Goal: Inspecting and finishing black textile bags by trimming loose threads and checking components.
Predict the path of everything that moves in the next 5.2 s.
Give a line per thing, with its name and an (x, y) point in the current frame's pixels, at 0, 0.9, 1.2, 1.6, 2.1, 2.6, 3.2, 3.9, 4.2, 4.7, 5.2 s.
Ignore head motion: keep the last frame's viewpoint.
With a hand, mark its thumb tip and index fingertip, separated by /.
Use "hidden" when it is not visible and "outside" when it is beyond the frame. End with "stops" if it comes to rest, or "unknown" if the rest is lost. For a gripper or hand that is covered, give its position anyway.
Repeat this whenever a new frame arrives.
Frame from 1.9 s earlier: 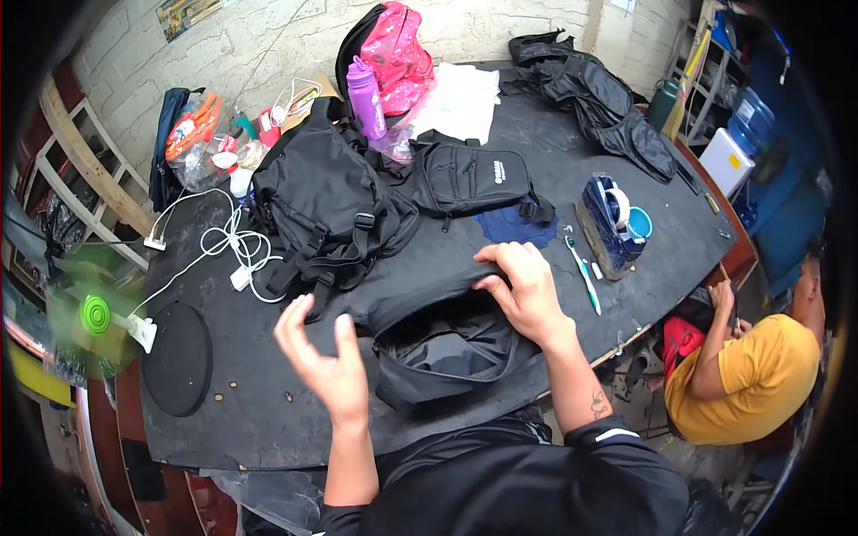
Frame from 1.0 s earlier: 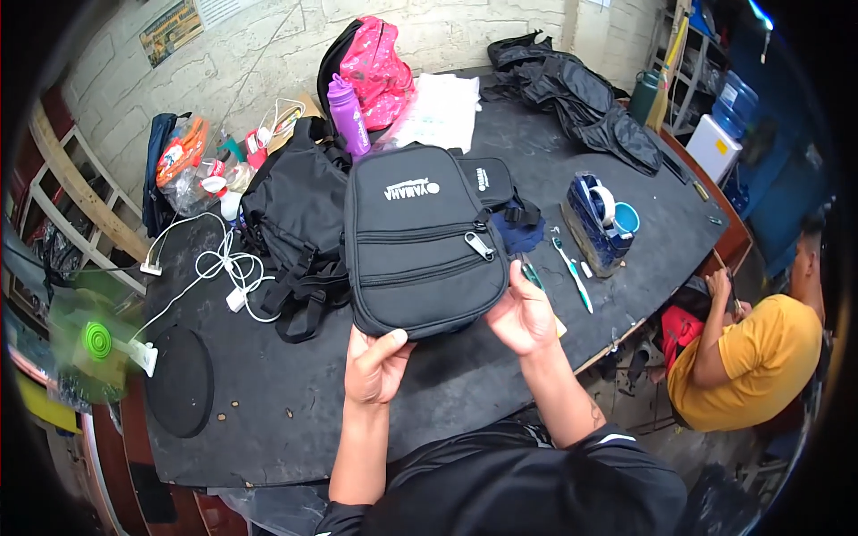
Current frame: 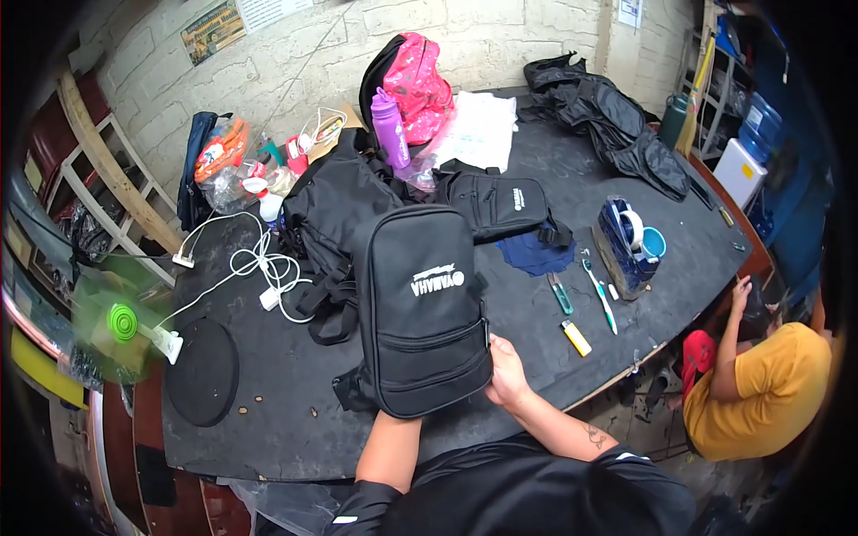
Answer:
black Yamaha leg bag: (422, 311) (412, 311) (417, 304) (438, 312) (404, 283) (421, 268) (430, 277) (423, 273) (427, 279) (411, 281) (415, 283)
green thread snips: (559, 293) (559, 293) (559, 293) (559, 293) (559, 293) (557, 283) (559, 279) (590, 274) (540, 316) (566, 292) (520, 318)
left hand: (374, 344)/(390, 307) (363, 329)/(383, 296) unknown
right hand: (482, 335)/(460, 336) (499, 339)/(487, 355) (497, 330)/(490, 344) (481, 276)/(484, 273) (538, 290)/(546, 276) (557, 294)/(565, 280) (523, 281)/(524, 284) (571, 272)/(562, 284) (511, 307)/(517, 302) (538, 282)/(536, 296) (501, 314)/(504, 318)

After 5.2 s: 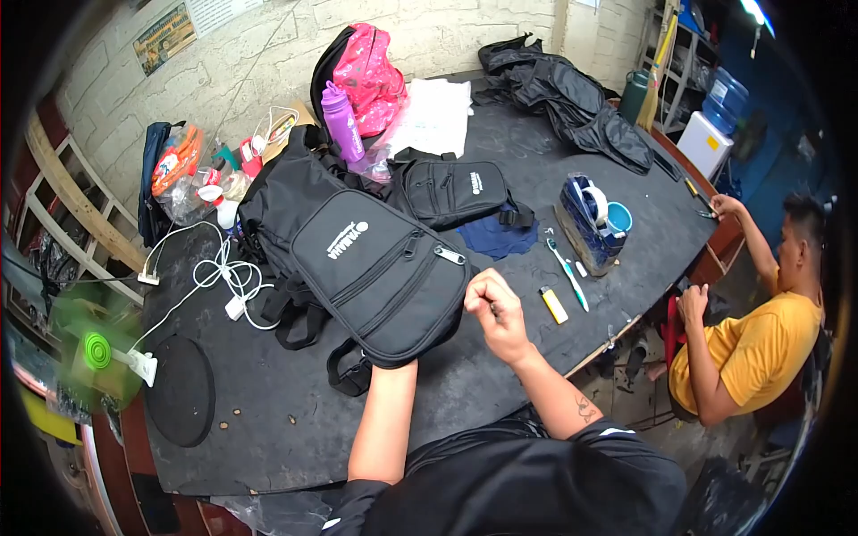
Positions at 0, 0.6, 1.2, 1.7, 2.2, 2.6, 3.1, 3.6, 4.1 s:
black Yamaha leg bag: (378, 277) (387, 276) (396, 277) (397, 278) (400, 281) (402, 283) (393, 282) (382, 288) (377, 287)
green thread snips: (488, 306) (527, 276) (553, 250) (520, 261) (501, 269) (528, 252) (537, 259) (525, 258) (485, 291)
left hand: (357, 286)/(378, 257) (358, 296)/(380, 262) (376, 298)/(402, 270) (375, 304)/(404, 269) unknown
right hand: (468, 303)/(472, 307) (494, 265)/(495, 259) (511, 249)/(511, 258) (497, 248)/(492, 262) (483, 253)/(486, 255) (492, 252)/(494, 254) (498, 257)/(499, 259) (504, 251)/(508, 254) (477, 303)/(477, 266)

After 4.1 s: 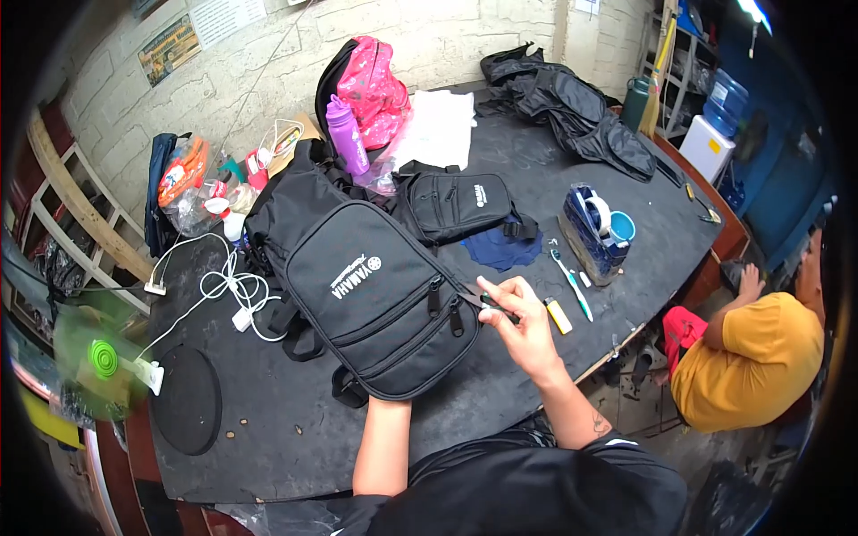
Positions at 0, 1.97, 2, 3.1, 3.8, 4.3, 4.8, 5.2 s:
black Yamaha leg bag: (382, 300) (385, 304) (385, 304) (392, 300) (387, 299) (377, 298) (394, 290) (395, 283)
green thread snips: (488, 304) (485, 283) (485, 286) (506, 289) (514, 266) (518, 284) (500, 296) (495, 321)
left hand: (378, 328)/(402, 294) (435, 331)/(416, 294) unknown
right hand: (481, 315)/(481, 279) (490, 286)/(489, 270) (492, 290)/(491, 274) (472, 295)/(475, 287) (508, 271)/(508, 255) (495, 285)/(486, 306) (482, 296)/(481, 305) (472, 323)/(475, 334)

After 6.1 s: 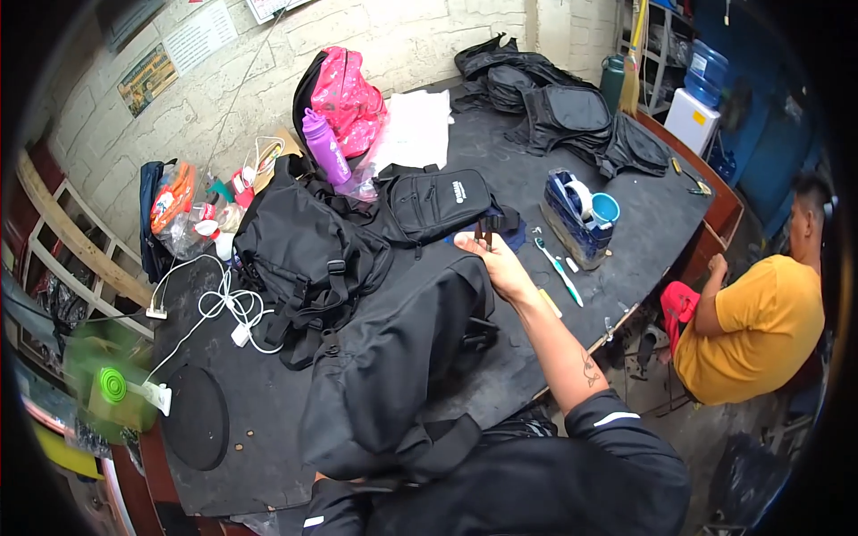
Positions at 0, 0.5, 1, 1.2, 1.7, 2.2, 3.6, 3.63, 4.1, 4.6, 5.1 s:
black Yamaha leg bag: (399, 362) (431, 348) (412, 334) (420, 351) (415, 368) (438, 326) (427, 348) (427, 348) (423, 336) (408, 355) (387, 343)
green thread snips: (484, 234) (488, 278) (519, 258) (505, 259) (462, 265) (503, 236) (458, 291) (458, 291) (491, 252) (444, 264) (470, 246)
left hand: (382, 316)/(379, 292) (446, 313)/(455, 287) (434, 318)/(439, 301) (435, 323)/(434, 294) (419, 365)/(420, 338) (353, 317)/(360, 315) (425, 280)/(424, 282) (425, 280)/(424, 282) (347, 263)/(361, 259) unknown
right hand: (458, 238)/(455, 254) (448, 287)/(449, 280) (496, 270)/(491, 279) (468, 262)/(468, 260) (443, 271)/(441, 265) (480, 248)/(482, 248) (461, 299)/(464, 281) (460, 300)/(464, 282) (483, 265)/(491, 241) (437, 268)/(446, 278) (451, 243)/(441, 262)

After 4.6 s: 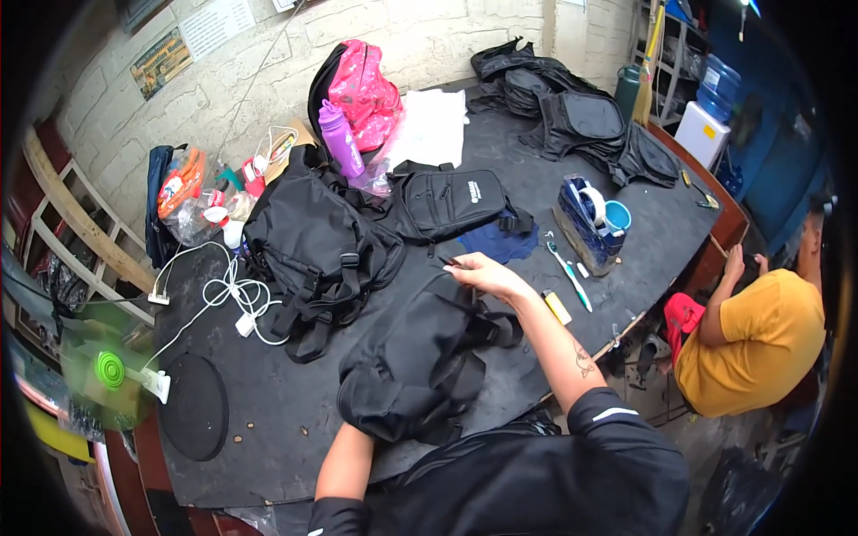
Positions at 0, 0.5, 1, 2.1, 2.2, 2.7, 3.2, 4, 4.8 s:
black Yamaha leg bag: (416, 355) (397, 342) (389, 347) (384, 355) (394, 351) (390, 356) (389, 356) (397, 354) (391, 349)
green thread snips: (454, 263) (481, 264) (484, 307) (428, 322) (443, 301) (466, 268) (427, 267) (466, 233) (458, 273)
right hand: (447, 267)/(455, 277) (466, 242)/(454, 261) (455, 256)/(454, 271) (459, 278)/(477, 270) (463, 275)/(466, 280) (487, 270)/(495, 273) (470, 283)/(486, 272) (522, 227)/(505, 245) (485, 297)/(489, 292)

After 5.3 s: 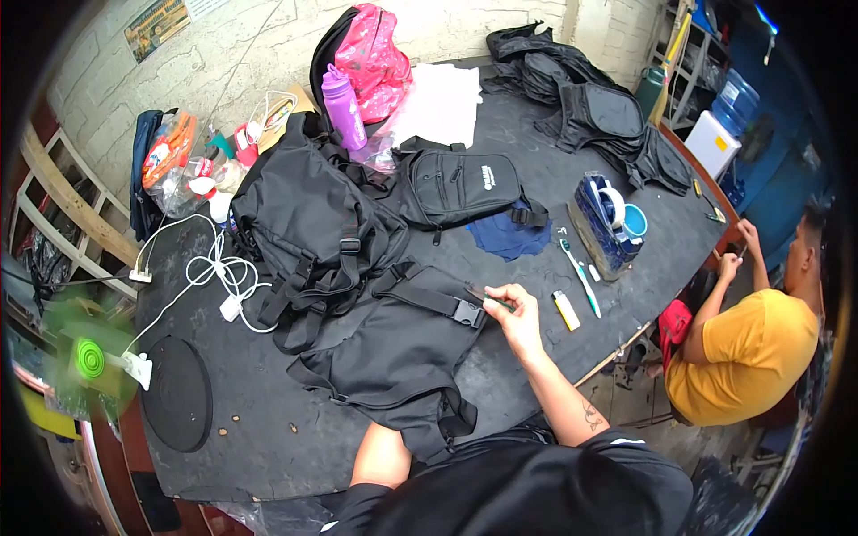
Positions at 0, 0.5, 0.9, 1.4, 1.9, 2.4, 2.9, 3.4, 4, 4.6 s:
black Yamaha leg bag: (391, 348) hidden hidden hidden hidden hidden hidden hidden (366, 350) (367, 345)
green thread snips: (488, 299) (497, 297) (511, 284) (526, 306) stops
yellow lighter: (566, 311) (566, 311) (566, 311) (567, 289) (514, 267) (502, 275) (521, 270) (487, 282) (491, 296) (463, 317)
right hand: (485, 304)/(486, 294) (490, 301)/(491, 291) (500, 294)/(505, 281) (553, 290)/(561, 278) (517, 245)/(509, 248) (484, 262)/(503, 259) (506, 263)/(520, 259) (475, 275)/(494, 262) (488, 253)/(479, 255) (453, 264)/(447, 280)

